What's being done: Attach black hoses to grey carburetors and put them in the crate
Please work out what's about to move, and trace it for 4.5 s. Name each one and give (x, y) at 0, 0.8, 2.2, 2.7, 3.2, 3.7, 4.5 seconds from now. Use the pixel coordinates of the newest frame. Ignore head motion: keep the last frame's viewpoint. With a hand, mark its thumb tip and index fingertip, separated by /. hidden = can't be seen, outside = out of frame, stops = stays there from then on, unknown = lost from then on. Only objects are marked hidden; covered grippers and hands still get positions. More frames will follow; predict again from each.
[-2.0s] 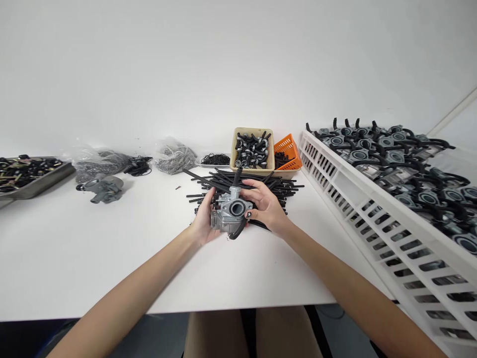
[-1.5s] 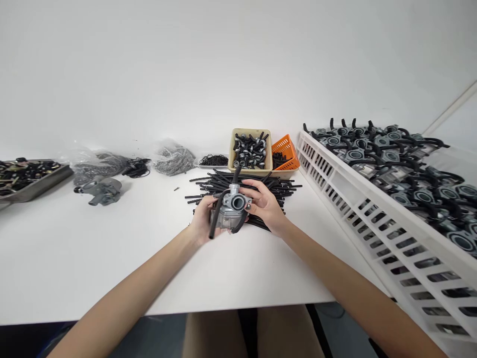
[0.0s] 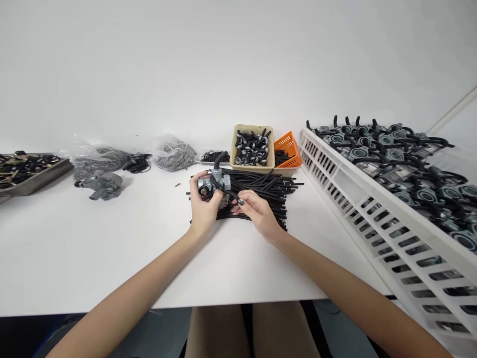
grey carburetor: (215, 187) (225, 194) (226, 198) (390, 34) (417, 112) (430, 148) (405, 124)
right hand: (240, 201)/(236, 204) (242, 202)/(241, 198) (226, 220)/(235, 183) (370, 55)/(429, 32) unknown

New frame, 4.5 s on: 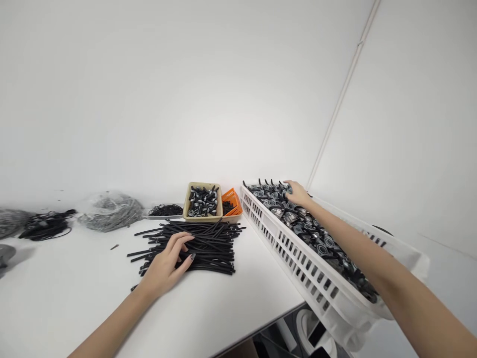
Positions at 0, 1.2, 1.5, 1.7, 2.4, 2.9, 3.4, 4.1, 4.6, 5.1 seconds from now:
grey carburetor: (4, 258) (4, 258) (4, 258) outside (135, 304) (213, 271) (207, 269) stops
metal cap with black elbow: hidden (224, 220) (224, 224) (224, 228) (224, 228) (225, 228) (215, 240) stops
left hand: (190, 255)/(194, 240) (170, 248)/(171, 248) (14, 264)/outside outside (135, 284)/(125, 298) (220, 275)/(219, 254) (206, 269)/(209, 255) stops
right hand: (285, 195)/(282, 184) (223, 221)/(224, 219) (226, 224)/(226, 222) (227, 225)/(226, 222) (228, 226)/(226, 223) (229, 227)/(226, 223) (218, 235)/(219, 235) (219, 239)/(219, 236) (213, 242)/(214, 238) (211, 248)/(214, 246)

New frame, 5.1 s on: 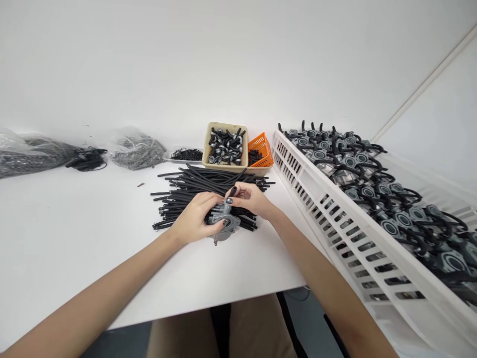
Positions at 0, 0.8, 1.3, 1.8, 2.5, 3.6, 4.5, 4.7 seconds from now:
right hand: (227, 202)/(233, 199) (233, 206)/(230, 199) (238, 206)/(229, 204) (232, 206)/(225, 205) (232, 207)/(224, 204) (229, 210)/(224, 198) (230, 209)/(229, 203) (230, 208)/(228, 204)

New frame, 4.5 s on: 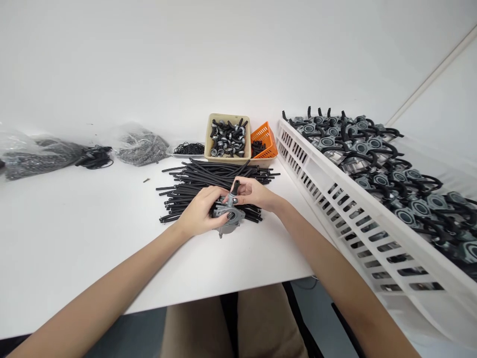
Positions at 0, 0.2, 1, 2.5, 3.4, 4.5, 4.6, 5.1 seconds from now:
metal cap with black elbow: (235, 190) (234, 189) (235, 189) (231, 187) (236, 190) (232, 193) (236, 189) (245, 191)
left hand: (229, 213)/(228, 203) (228, 212)/(228, 202) (228, 212)/(228, 202) (228, 213)/(228, 198) (228, 211)/(231, 200) (225, 211)/(225, 189) (221, 205)/(227, 187) (228, 205)/(238, 197)
right hand: (233, 201)/(232, 195) (233, 200)/(231, 196) (232, 201)/(226, 196) (229, 190)/(225, 189) (238, 192)/(236, 188) (225, 201)/(229, 200) (225, 198)/(228, 197) (251, 169)/(238, 175)

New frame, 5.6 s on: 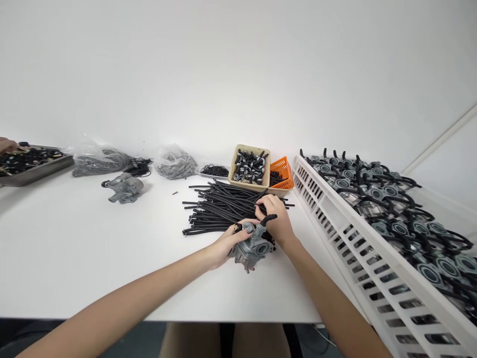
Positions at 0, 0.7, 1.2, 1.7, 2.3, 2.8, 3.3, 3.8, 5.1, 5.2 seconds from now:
grey carburetor: (251, 248) (217, 199) (214, 197) (215, 198) (224, 206) (220, 204) (218, 206) (218, 206) (228, 210) (228, 211)
metal cap with black elbow: (267, 221) hidden hidden hidden (223, 179) (215, 179) (214, 181) (215, 180) (229, 183) (231, 183)
black rubber hose: (260, 207) (294, 204) (281, 199) (278, 199) (289, 229) (288, 244) (284, 256) (281, 256) (243, 222) (243, 223)
left hand: (252, 231)/(259, 226) (214, 187)/(214, 186) (211, 186)/(209, 182) (210, 187)/(211, 182) (219, 194)/(218, 190) (214, 192)/(214, 192) (208, 194)/(212, 194) (208, 195)/(210, 194) (219, 195)/(224, 193) (216, 192)/(226, 195)
right hand: (259, 206)/(256, 206) (283, 198)/(289, 202) (293, 191)/(279, 199) (288, 192)/(277, 200) (239, 216)/(245, 233) (234, 220)/(239, 237) (234, 221)/(237, 236) (232, 221)/(226, 232) (235, 218)/(241, 204) (235, 220)/(241, 208)

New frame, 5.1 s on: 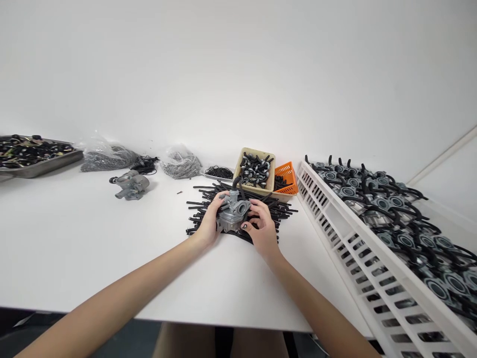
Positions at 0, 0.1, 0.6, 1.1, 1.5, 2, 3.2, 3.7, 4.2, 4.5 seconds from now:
grey carburetor: (233, 212) (233, 213) (238, 224) (234, 212) (224, 202) (224, 201) (229, 209) stops
metal cap with black elbow: (236, 185) (237, 185) (247, 196) (237, 183) (230, 180) (232, 180) (234, 184) stops
black rubber hose: (247, 225) (247, 226) (236, 245) (233, 223) (233, 219) (239, 212) stops
left hand: (225, 196)/(230, 194) (222, 194)/(232, 197) (227, 201)/(242, 212) (232, 201)/(232, 193) (228, 197)/(219, 185) (229, 197)/(221, 189) (231, 202)/(224, 194) stops
right hand: (240, 221)/(246, 207) (240, 222)/(245, 211) (238, 248)/(248, 194) (250, 215)/(259, 193) (237, 230)/(236, 229) (245, 220)/(246, 220) (246, 220)/(247, 227) (249, 219)/(249, 227) (249, 219)/(248, 226) (244, 220)/(245, 219)

